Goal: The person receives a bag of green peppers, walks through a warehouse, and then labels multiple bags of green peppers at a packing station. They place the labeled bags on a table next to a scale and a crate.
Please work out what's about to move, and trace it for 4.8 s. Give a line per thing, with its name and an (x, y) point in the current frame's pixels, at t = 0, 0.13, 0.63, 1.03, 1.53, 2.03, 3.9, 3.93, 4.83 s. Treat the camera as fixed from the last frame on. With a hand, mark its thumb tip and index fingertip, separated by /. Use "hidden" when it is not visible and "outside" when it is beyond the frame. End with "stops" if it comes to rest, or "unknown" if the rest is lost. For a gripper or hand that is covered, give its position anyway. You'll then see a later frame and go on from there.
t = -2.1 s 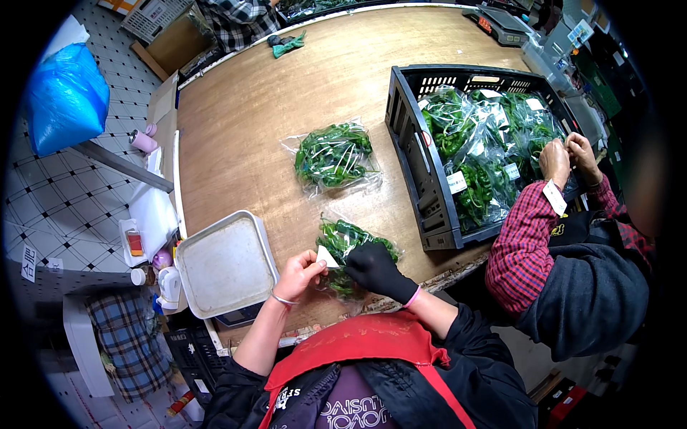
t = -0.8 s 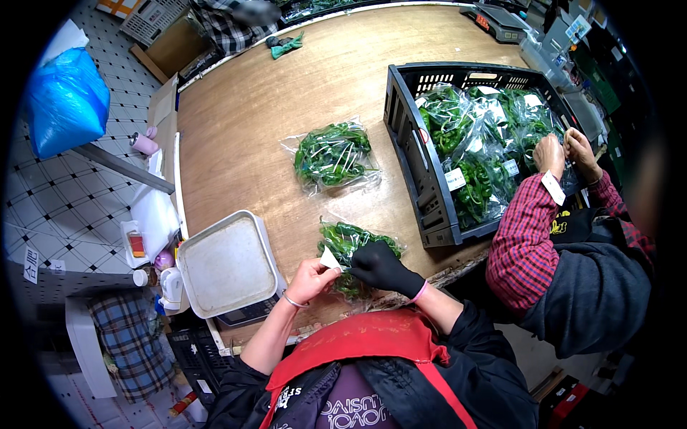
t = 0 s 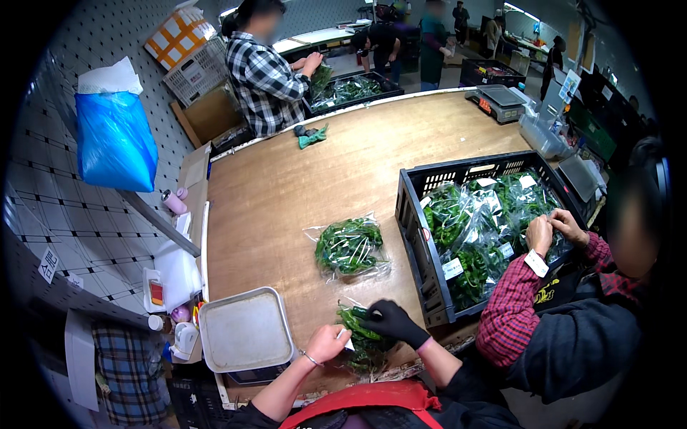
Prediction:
white label sticker: (347, 340) (354, 339) (344, 328) (345, 327) (350, 330) (353, 333) (362, 341) (361, 341) (348, 351)
left hand: (350, 332)/(341, 340) (357, 332)/(351, 338) (340, 322)/(338, 330) (338, 321)/(344, 325) (343, 327)/(347, 325) (350, 336)/(351, 334) (349, 339)/(350, 337) (348, 340)/(350, 338) (336, 353)/(334, 350)
right hand: (362, 325)/(369, 315) (358, 312)/(363, 297) (372, 312)/(372, 306) (378, 314)/(381, 309) (386, 322)/(390, 320) (348, 314)/(360, 318) (367, 312)/(373, 318) (367, 312)/(373, 318) (380, 309)/(382, 314)

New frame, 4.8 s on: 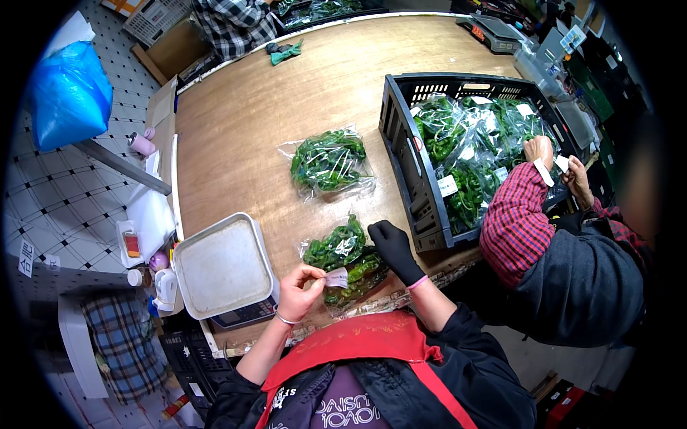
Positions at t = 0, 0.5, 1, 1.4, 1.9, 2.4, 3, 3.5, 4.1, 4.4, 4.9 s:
clear bag of green peppers: (343, 261) (344, 261) (344, 261) (344, 261) (344, 261) (344, 261) (344, 261) (344, 261) (346, 263) (332, 278) (331, 279)
white label sticker: (336, 278) (355, 287) (406, 257) (437, 264) (402, 287) (313, 301) (251, 352) (258, 346) hidden hidden hidden
left hand: (323, 281)/(320, 278) (337, 282)/(334, 276) (321, 249)/(321, 249) (309, 248)/(310, 249) (368, 264)/(369, 256) (244, 153)/(248, 157) (167, 146)/(171, 145) (200, 149)/(205, 147) (307, 249)/(285, 239) (288, 246)/(270, 243) (295, 260)/(294, 259)
right hand: (369, 229)/(371, 235) (369, 284)/(369, 283) (418, 263)/(414, 264) (455, 273)/(448, 271) (421, 289)/(417, 292) (322, 298)/(325, 300) (247, 350)/(250, 344) (274, 323)/(282, 310) (355, 231)/(365, 229) (335, 257)/(340, 253) (338, 272)/(335, 262)

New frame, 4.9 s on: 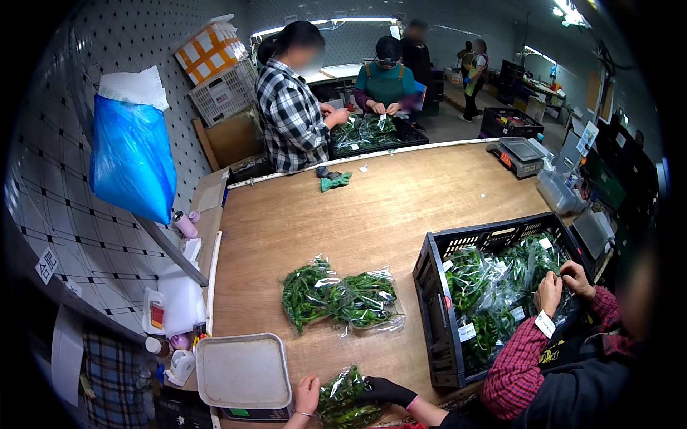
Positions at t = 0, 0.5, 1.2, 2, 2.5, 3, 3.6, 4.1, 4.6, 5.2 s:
clear bag of green peppers: (348, 400) (357, 398) (358, 391) (351, 372) (341, 359) stops
clear bag of green peppers: (365, 299) (365, 299) (365, 299) (382, 254) (357, 297) stops
clear bag of green peppers: hidden hidden hidden hidden hidden (496, 276) (483, 272) (384, 385) (362, 397) (371, 398)
white label sticker: hidden hidden hidden hidden hidden hidden hidden hidden (351, 412) (363, 400)
left hand: (317, 379)/(316, 377) (323, 378)/(313, 369) (327, 389)/(327, 381) (316, 377)/(325, 373) (311, 362)/(322, 357) (312, 360)/(319, 354) (341, 402)/(343, 393) (327, 380)/(322, 347) (338, 380)/(344, 383) (338, 404)/(334, 396)
right hand: (356, 396)/(354, 386) (368, 392)/(365, 380) (392, 327)/(390, 331) (386, 283)/(390, 272) (369, 350)/(367, 344) (497, 252)/(508, 251) (494, 249)/(496, 251) (431, 361)/(432, 353) (391, 387)/(388, 380) (397, 392)/(386, 394)

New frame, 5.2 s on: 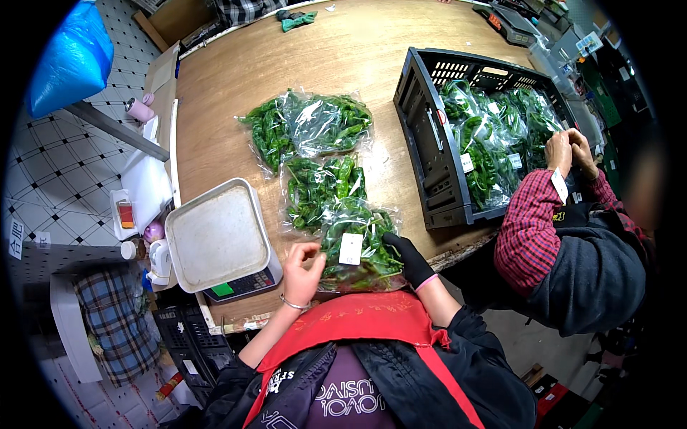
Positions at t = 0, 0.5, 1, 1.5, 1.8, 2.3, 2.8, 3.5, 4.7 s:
clear bag of green peppers: (360, 247) (367, 242) (373, 238) (373, 235) (361, 234) (356, 238) (369, 243) (360, 244) (352, 253)
white label sticker: (351, 249) (347, 255) (362, 261) (371, 257) (371, 251) (362, 259) (371, 258) (360, 259) (354, 258)
left hand: (323, 256)/(318, 247) (351, 263)/(340, 229) (351, 246)/(351, 236) (355, 243)/(353, 242) (341, 257)/(342, 258) (332, 270)/(332, 269) (353, 254)/(350, 237) (357, 259)/(344, 242) (341, 245)/(338, 245)
right hand: (388, 237)/(376, 241) (386, 237)/(378, 238) (389, 207)/(389, 204) (411, 235)/(410, 235) (387, 249)/(397, 218) (380, 249)/(375, 229) (379, 239)/(365, 220) (365, 238)/(356, 216) (371, 229)/(367, 209)

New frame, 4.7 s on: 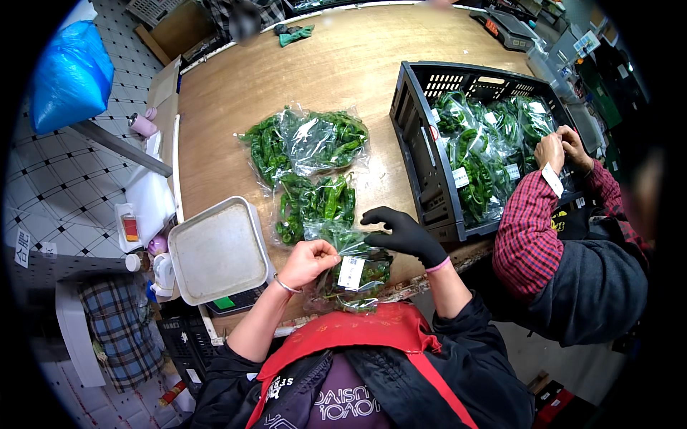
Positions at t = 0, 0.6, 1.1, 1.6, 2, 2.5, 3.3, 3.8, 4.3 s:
clear bag of green peppers: (348, 268) (345, 266) (352, 267) (355, 258) (372, 258) stops
white label sticker: (350, 272) (357, 271) (366, 270) (388, 268) (393, 272) (392, 275) hidden hidden (397, 273)
left hand: (339, 260)/(336, 260) (347, 259)/(344, 259) (353, 255)/(349, 252) (385, 276)/(381, 277) (394, 285)/(391, 282) (392, 285)/(388, 284) (391, 286)/(390, 284) (390, 285)/(386, 285) (385, 283)/(384, 281)
right hand: (368, 244)/(364, 225) (375, 263)/(376, 257) (383, 265)/(380, 261) (397, 270)/(395, 270) (403, 281)/(401, 283) (400, 284)/(398, 285) (396, 284)/(398, 281) (397, 284)/(399, 283) (406, 275)/(406, 272)

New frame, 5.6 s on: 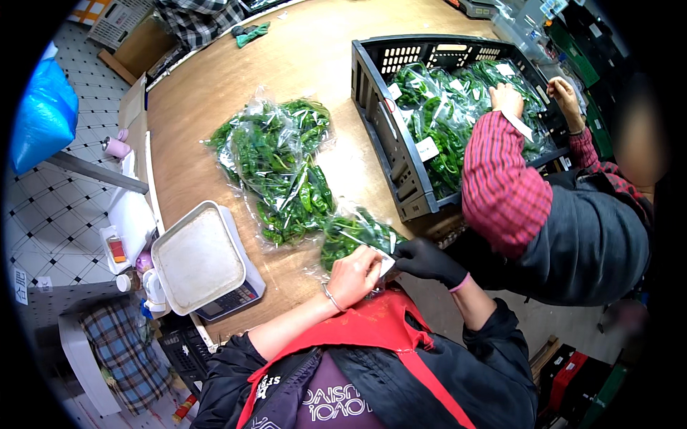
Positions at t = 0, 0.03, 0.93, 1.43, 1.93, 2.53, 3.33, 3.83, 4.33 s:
left hand: (379, 263)/(378, 260) (381, 263)/(380, 260) (368, 278)/(365, 277) (369, 277)/(366, 276) (379, 274)/(376, 271) (375, 271)/(372, 269) (375, 277)/(372, 273) stops
right hand: (398, 264)/(398, 261) (401, 265)/(400, 262) (386, 277)/(387, 277) (387, 276)/(388, 276) (387, 275)/(389, 277) (386, 279)/(391, 269) (385, 282)/(387, 278) stops

